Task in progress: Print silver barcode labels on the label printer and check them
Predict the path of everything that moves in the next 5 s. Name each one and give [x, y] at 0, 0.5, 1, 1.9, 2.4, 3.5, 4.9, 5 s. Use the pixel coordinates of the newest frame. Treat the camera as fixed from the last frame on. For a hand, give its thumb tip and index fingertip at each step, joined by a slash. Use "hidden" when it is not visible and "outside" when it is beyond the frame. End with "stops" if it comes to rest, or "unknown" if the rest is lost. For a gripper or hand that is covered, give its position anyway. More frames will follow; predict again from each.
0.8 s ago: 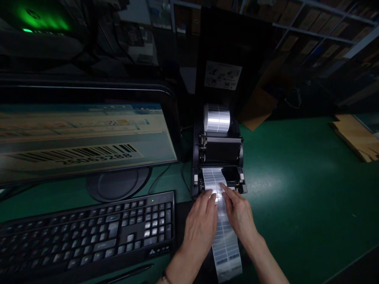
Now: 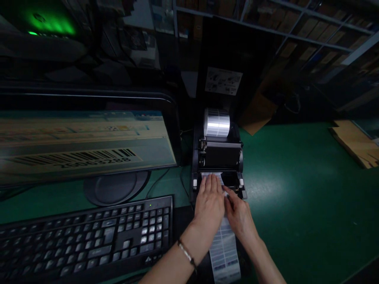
silver label strip: [221, 229] [216, 190] [215, 186] [218, 226] [217, 230] [208, 218] [220, 228] [220, 228]
left hand: [221, 194]/[218, 180] [217, 217]/[219, 198] [216, 212]/[219, 195] [215, 186]/[216, 178] [216, 187]/[216, 178] [222, 200]/[221, 185] [214, 187]/[214, 177] [214, 186]/[214, 177]
right hand: [226, 198]/[222, 187] [225, 198]/[223, 187] [225, 199]/[222, 188] [224, 185]/[220, 177] [228, 189]/[223, 179] [224, 215]/[223, 217] [249, 154]/[249, 161] [245, 139]/[247, 148]

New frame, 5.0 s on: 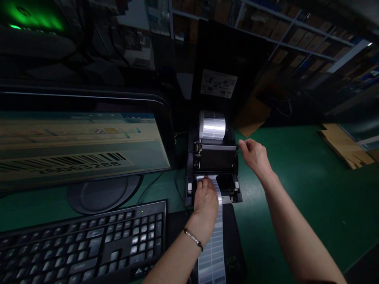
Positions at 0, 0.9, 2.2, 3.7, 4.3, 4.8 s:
silver label strip: [216, 235] [216, 234] [217, 201] [212, 255] stops
black print head assembly with ribbon: [217, 159] [217, 159] [218, 156] [215, 183] [217, 178] [217, 179]
left hand: [209, 191]/[210, 180] [209, 190]/[210, 180] [212, 223]/[211, 201] [198, 193]/[193, 197] [199, 204]/[193, 186] [199, 200]/[194, 187]
right hand: [240, 143]/[242, 152] [243, 148]/[242, 154] [235, 139]/[238, 145] [237, 189]/[234, 191] [204, 197]/[199, 192] [204, 190]/[198, 193]

